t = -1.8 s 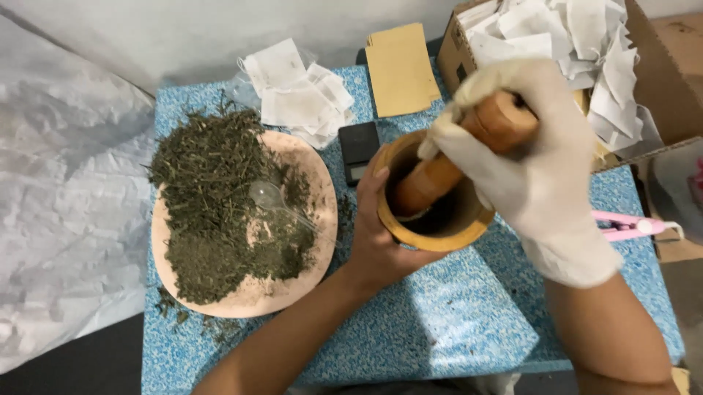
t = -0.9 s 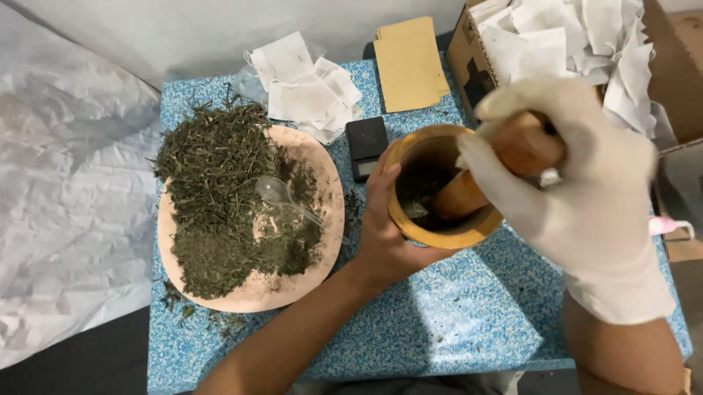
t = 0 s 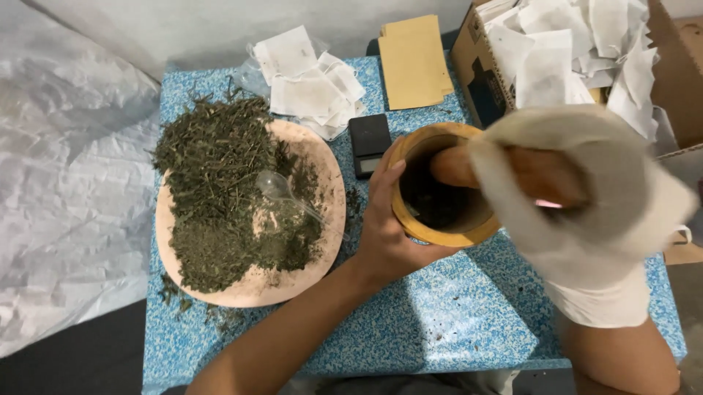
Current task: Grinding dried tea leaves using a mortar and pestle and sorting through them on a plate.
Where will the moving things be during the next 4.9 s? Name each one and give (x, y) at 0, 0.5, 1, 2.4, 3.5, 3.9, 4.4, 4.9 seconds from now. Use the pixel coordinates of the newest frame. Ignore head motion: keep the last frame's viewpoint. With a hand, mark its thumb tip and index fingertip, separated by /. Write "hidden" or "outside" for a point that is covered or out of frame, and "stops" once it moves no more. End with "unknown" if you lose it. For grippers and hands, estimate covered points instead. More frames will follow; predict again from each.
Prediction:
wooden pestle: (509, 172) (495, 165) (480, 161) (506, 171) (475, 162) (482, 171) (515, 184) (517, 184)
right hand: (478, 140)/(499, 130) (464, 141)/(493, 123) (455, 143)/(471, 119) (503, 111)/(509, 113) (443, 155)/(467, 119) (461, 150)/(467, 127) (487, 151)/(501, 132) (475, 156)/(514, 124)

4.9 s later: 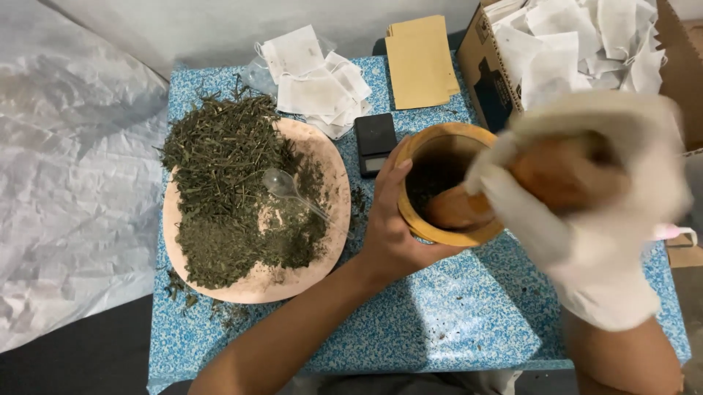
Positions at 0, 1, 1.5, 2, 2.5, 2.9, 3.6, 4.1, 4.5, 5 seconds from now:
wooden pestle: (522, 184) (479, 171) (503, 186) (505, 199) (477, 170) (477, 154) (490, 149) (459, 161) (473, 161) (471, 151)
right hand: (481, 156)/(519, 126) (446, 155)/(448, 145) (458, 162)/(461, 186) (480, 156)/(483, 165) (449, 147)/(462, 110) (459, 133)/(494, 87) (448, 136)/(514, 87) (422, 168)/(439, 122) (441, 162)/(463, 116) (430, 144)/(463, 99)

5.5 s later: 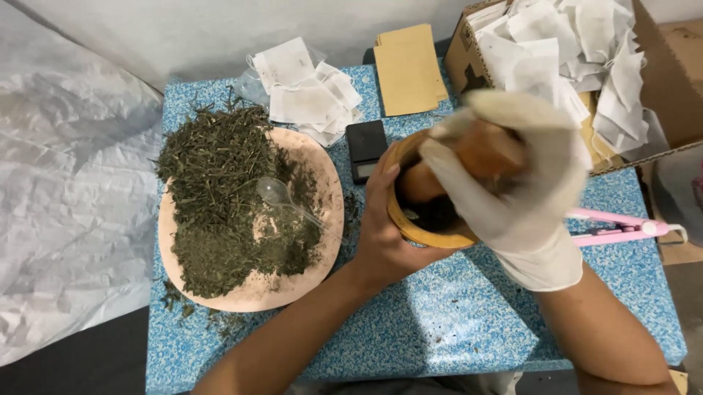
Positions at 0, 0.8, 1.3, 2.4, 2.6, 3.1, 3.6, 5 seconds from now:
wooden pestle: (461, 162) (476, 175) (473, 178) (483, 185) (482, 188) (476, 169) (471, 164) (494, 163)
left hand: (464, 240)/(395, 173) (459, 240)/(391, 171) (459, 237)/(389, 170) (458, 246)/(396, 172) (459, 247)/(396, 168) (458, 247)/(397, 171) (458, 244)/(396, 166) (305, 218)/(322, 188)
right hand: (429, 142)/(475, 102) (477, 128)/(489, 124) (485, 144)/(492, 131) (465, 192)/(500, 142) (464, 208)/(494, 155) (459, 174)/(511, 117) (457, 161)/(501, 118) (593, 210)/(579, 194)

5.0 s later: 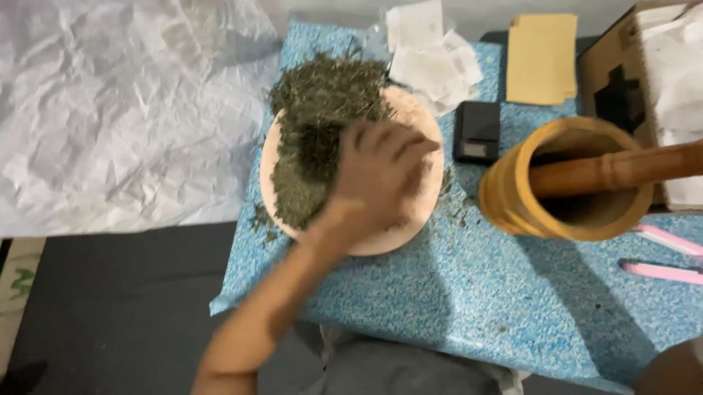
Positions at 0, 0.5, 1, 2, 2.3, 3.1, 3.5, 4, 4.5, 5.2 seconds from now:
clear plastic spoon: hidden hidden (337, 91) (327, 83) (326, 80) (323, 81) (320, 79) (323, 81) (329, 86) (325, 82)
pile of dried tea leaves: (322, 137) (322, 137) (349, 143) (347, 142) (346, 142) (347, 143) (338, 141) (343, 139) (345, 140) (340, 138)
left hand: (408, 174)/(436, 149) (383, 130)/(375, 121) (342, 94)/(334, 92) (331, 87)/(326, 88) (330, 86)/(325, 88) (327, 85)/(322, 85) (324, 83)/(322, 84) (328, 86)/(325, 86) (336, 93)/(330, 88) (329, 86)/(325, 86)
right hand: (676, 247)/(663, 228) (432, 222)/(436, 192) (399, 131)/(402, 144) (404, 165)/(424, 170) (401, 171)/(413, 177) (383, 91)/(398, 115) (371, 173)/(376, 187) (369, 150)/(371, 165) (375, 182)/(380, 171) (357, 191)/(353, 209)

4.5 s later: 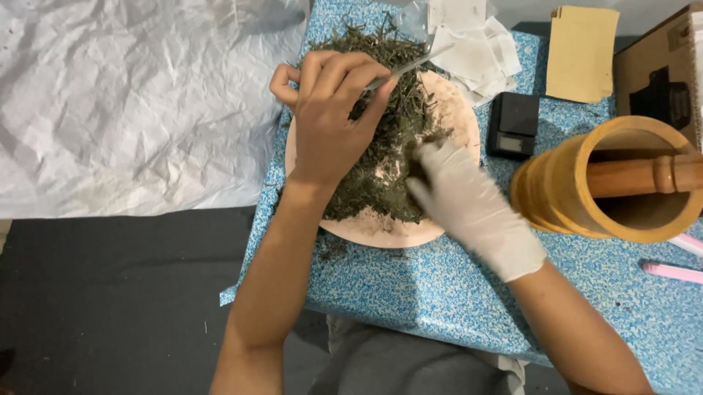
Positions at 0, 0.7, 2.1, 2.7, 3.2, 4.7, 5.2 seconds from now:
clear plastic spoon: (398, 72) (390, 67) (387, 67) (385, 64) stops
pile of dried tea leaves: (387, 132) (381, 129) (375, 130) (373, 129) (370, 125) stops
left hand: (397, 80)/(388, 74) (389, 72)/(379, 71) (384, 73)/(378, 74) (383, 70)/(375, 72) stops
right hand: (410, 179)/(413, 167) (390, 187)/(384, 205) (388, 178)/(398, 139) (394, 169)/(410, 126) (379, 206)/(373, 160) (332, 229)/(366, 171) (360, 263)/(365, 221)

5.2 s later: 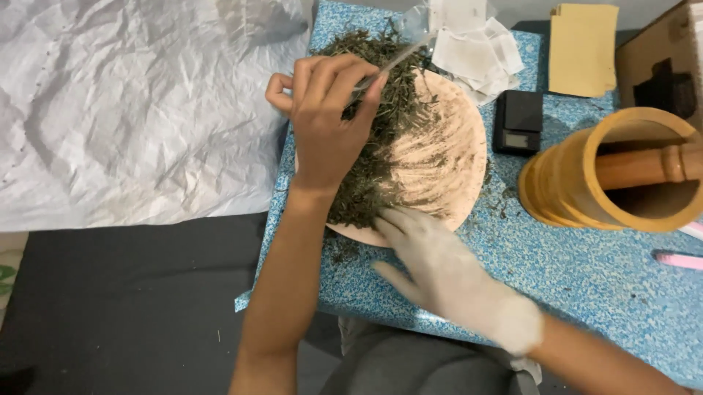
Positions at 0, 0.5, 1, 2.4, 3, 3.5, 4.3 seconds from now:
wooden pestle: (663, 165) (663, 165) (663, 165) outside outside outside outside
wooden mortar: (617, 171) (617, 171) (617, 171) (649, 207) (642, 202) (633, 196) (622, 197)
clear plastic spoon: (388, 67) (384, 69) (382, 70) (430, 119) stops
pile of dried tea leaves: (371, 127) (374, 127) (371, 130) (430, 114) stops
left hand: (385, 77)/(377, 74) (385, 76)/(374, 70) (378, 72)/(371, 77) (627, 262)/(639, 155) (619, 263)/(627, 158) (625, 255)/(596, 145) (607, 258)/(581, 149)
right hand: (371, 264)/(374, 223) (374, 241)/(378, 197) (360, 249)/(372, 230) outside outside outside outside

